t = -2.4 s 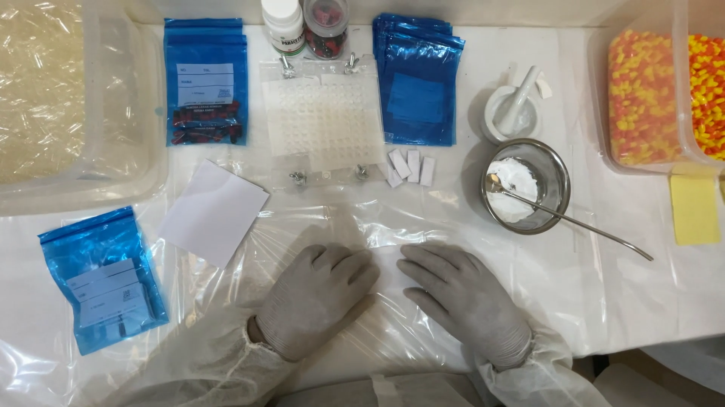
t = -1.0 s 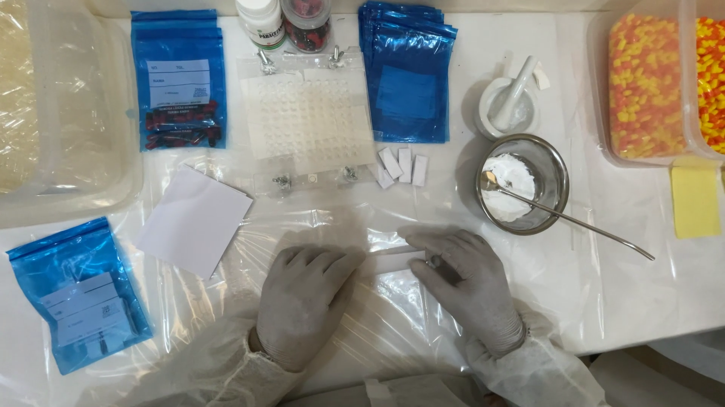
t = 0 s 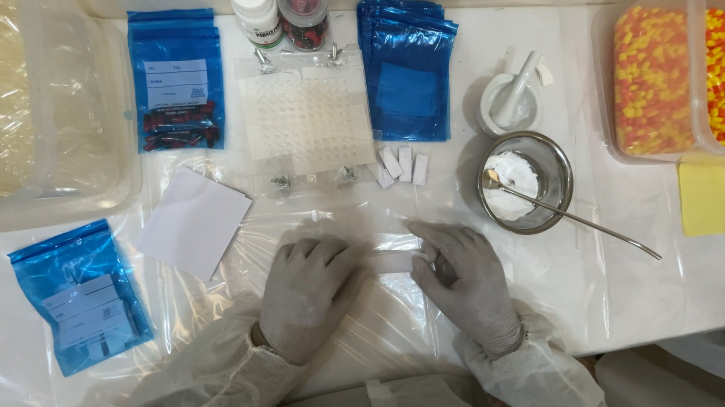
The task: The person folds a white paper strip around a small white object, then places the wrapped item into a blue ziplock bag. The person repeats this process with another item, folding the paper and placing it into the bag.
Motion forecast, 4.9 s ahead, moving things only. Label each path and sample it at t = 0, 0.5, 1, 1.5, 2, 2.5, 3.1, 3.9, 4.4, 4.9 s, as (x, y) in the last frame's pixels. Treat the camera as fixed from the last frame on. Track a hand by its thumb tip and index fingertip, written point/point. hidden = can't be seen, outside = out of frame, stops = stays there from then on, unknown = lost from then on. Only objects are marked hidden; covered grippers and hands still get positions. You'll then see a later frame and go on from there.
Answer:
folded white paper strip: (391, 261) (395, 262) (393, 265) (392, 269) (394, 270) (387, 275) (397, 272) (398, 281) stops
left hand: (363, 270)/(366, 247) (345, 272)/(364, 274) (346, 272)/(357, 282) (341, 281)/(345, 300) (353, 291)/(362, 294) (359, 315)/(369, 288) (359, 323)/(369, 293) (362, 323)/(364, 279) (379, 294)/(370, 262) (383, 311)/(388, 275)
right hand: (416, 258)/(406, 224) (417, 253)/(413, 220) (415, 249)/(412, 217) (414, 250)/(411, 218) (414, 251)/(420, 212) (419, 260)/(402, 268) (415, 303)/(404, 279) (431, 280)/(441, 249) (410, 285)/(414, 256) (407, 285)/(405, 243)

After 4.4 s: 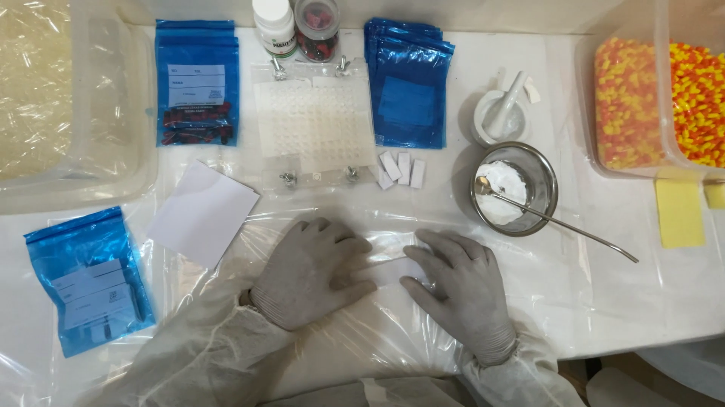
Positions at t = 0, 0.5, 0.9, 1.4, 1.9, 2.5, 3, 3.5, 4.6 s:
folded white paper strip: (390, 271) (391, 275) (393, 274) (396, 269) (393, 276) (393, 277) (395, 293) stops
left hand: (375, 285)/(367, 255) (378, 302)/(384, 268) (376, 288)/(395, 264) (376, 290)/(390, 276) (379, 289)/(389, 270) (376, 278)/(391, 258) (395, 309)/(409, 265) (395, 311)/(370, 294) (380, 291)/(384, 284)
right hand: (404, 279)/(409, 252) (402, 278)/(401, 238) (400, 281)/(400, 254) (403, 276)/(397, 240) (408, 276)/(407, 278) (407, 286)/(406, 275) (414, 284)/(410, 277) (411, 291)/(410, 286) (412, 295)/(407, 291)

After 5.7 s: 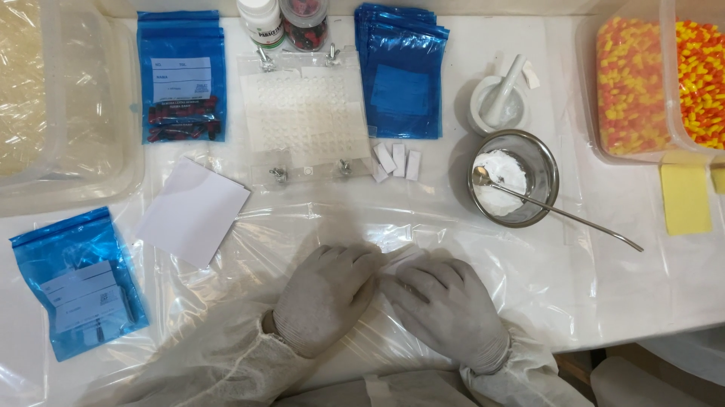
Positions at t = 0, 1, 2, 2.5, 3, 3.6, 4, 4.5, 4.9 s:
left hand: (372, 273)/(385, 260) (375, 285)/(391, 249) (352, 275)/(364, 286) (360, 283)/(371, 281) (347, 292)/(363, 266) (342, 271)/(350, 279) (349, 254)/(346, 262) (352, 261)/(350, 265) (343, 273)/(353, 275)
right hand: (398, 288)/(383, 282) (401, 275)/(403, 251) (413, 259)/(408, 255) (423, 262)/(417, 262) (414, 267)/(400, 262) (404, 271)/(399, 262) (408, 261)/(390, 243) (406, 259)/(408, 256) (415, 263)/(402, 262)

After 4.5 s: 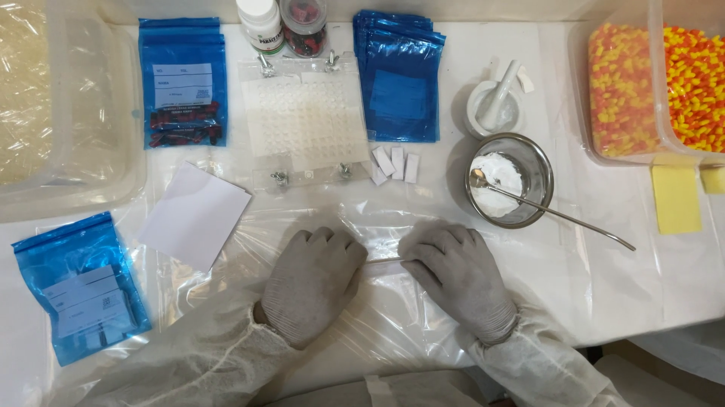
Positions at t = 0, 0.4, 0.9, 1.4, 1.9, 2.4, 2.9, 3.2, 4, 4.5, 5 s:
folded white paper strip: (384, 266) (385, 270) (386, 278) (387, 278) (391, 278) (395, 277) (387, 281) (387, 278) (387, 269) (396, 273) (393, 263)
left hand: (353, 263)/(351, 267) (345, 274)/(354, 276) (354, 286)/(344, 299) (349, 290)/(352, 301) (337, 305)/(345, 304) (350, 308)/(375, 275) (360, 313)/(372, 278) (346, 322)/(364, 285) (378, 301)/(373, 291) (355, 280)/(362, 292) (375, 271)/(369, 277)
right hand: (406, 260)/(408, 257) (415, 264)/(402, 263) (424, 272)/(406, 272) (421, 280)/(407, 270) (425, 281)/(411, 271) (388, 319)/(386, 276) (390, 320)/(384, 276) (394, 317)/(398, 274) (388, 298)/(395, 255) (413, 279)/(413, 253) (399, 267)/(396, 243)

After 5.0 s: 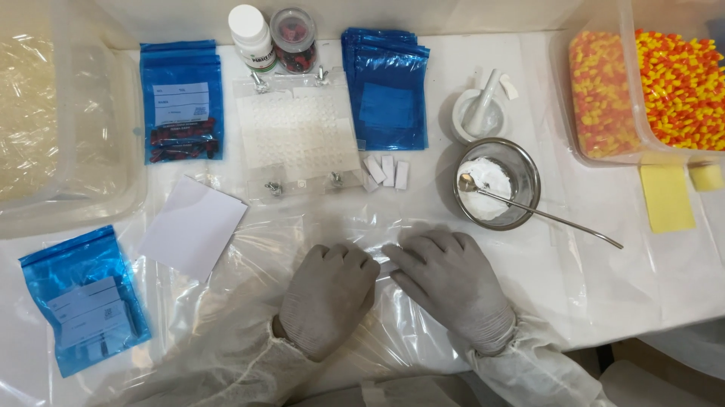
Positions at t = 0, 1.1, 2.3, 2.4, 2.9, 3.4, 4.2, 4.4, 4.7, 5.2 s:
folded white paper strip: (386, 268) (365, 268) (362, 264) (361, 263) (361, 260) (359, 265) (357, 271) (358, 271) (358, 272) (362, 260)
left hand: (369, 277)/(363, 283) (356, 253)/(366, 220) (354, 249)/(352, 260) (353, 246)/(349, 261) (362, 253)/(357, 258) (358, 246)/(349, 251) (361, 250)/(351, 257) (360, 253)/(354, 256) (362, 254)/(352, 260) (371, 264)/(357, 251)
right hand: (392, 272)/(388, 249) (389, 284)/(371, 279) (361, 275)/(355, 221) (361, 275)/(355, 221) (359, 271)/(352, 225) (361, 271)/(350, 246) (370, 299)/(347, 281) (380, 297)/(353, 276) (385, 300)/(353, 279) (383, 259)/(360, 236)

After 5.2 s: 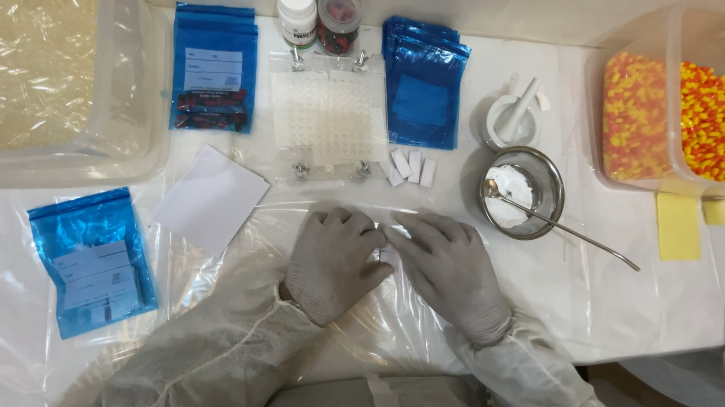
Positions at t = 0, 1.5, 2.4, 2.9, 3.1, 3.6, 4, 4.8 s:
folded white paper strip: (383, 253) (404, 270) (403, 274) (393, 260) (391, 259) (395, 257) (398, 252) (396, 246)
left hand: (392, 259)/(377, 244) (367, 263)/(374, 271) (376, 267)/(386, 265) (388, 274)/(391, 263) (384, 257)/(389, 247) (383, 252)/(384, 261) (396, 250)/(384, 252) (393, 249)/(394, 242)
right hand: (405, 255)/(385, 229) (404, 287)/(420, 270) (412, 278)/(412, 259) (397, 264)/(401, 258) (397, 264)/(392, 255) (395, 262)/(406, 258) (394, 261)/(397, 249) (394, 248)/(399, 242)

